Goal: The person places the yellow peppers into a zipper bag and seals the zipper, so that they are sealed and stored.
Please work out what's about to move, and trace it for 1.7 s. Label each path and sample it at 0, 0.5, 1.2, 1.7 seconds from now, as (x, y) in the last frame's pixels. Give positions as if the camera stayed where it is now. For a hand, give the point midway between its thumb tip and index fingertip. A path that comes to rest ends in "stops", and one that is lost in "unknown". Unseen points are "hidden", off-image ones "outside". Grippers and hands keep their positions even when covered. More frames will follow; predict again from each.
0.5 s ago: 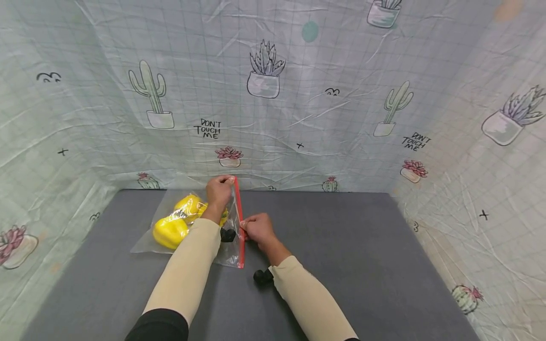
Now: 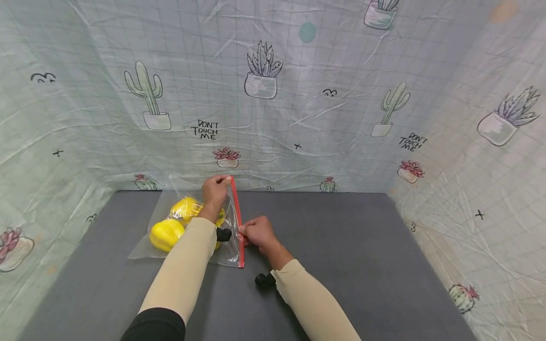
right hand: (237, 232) (237, 237) (240, 249) (243, 257)

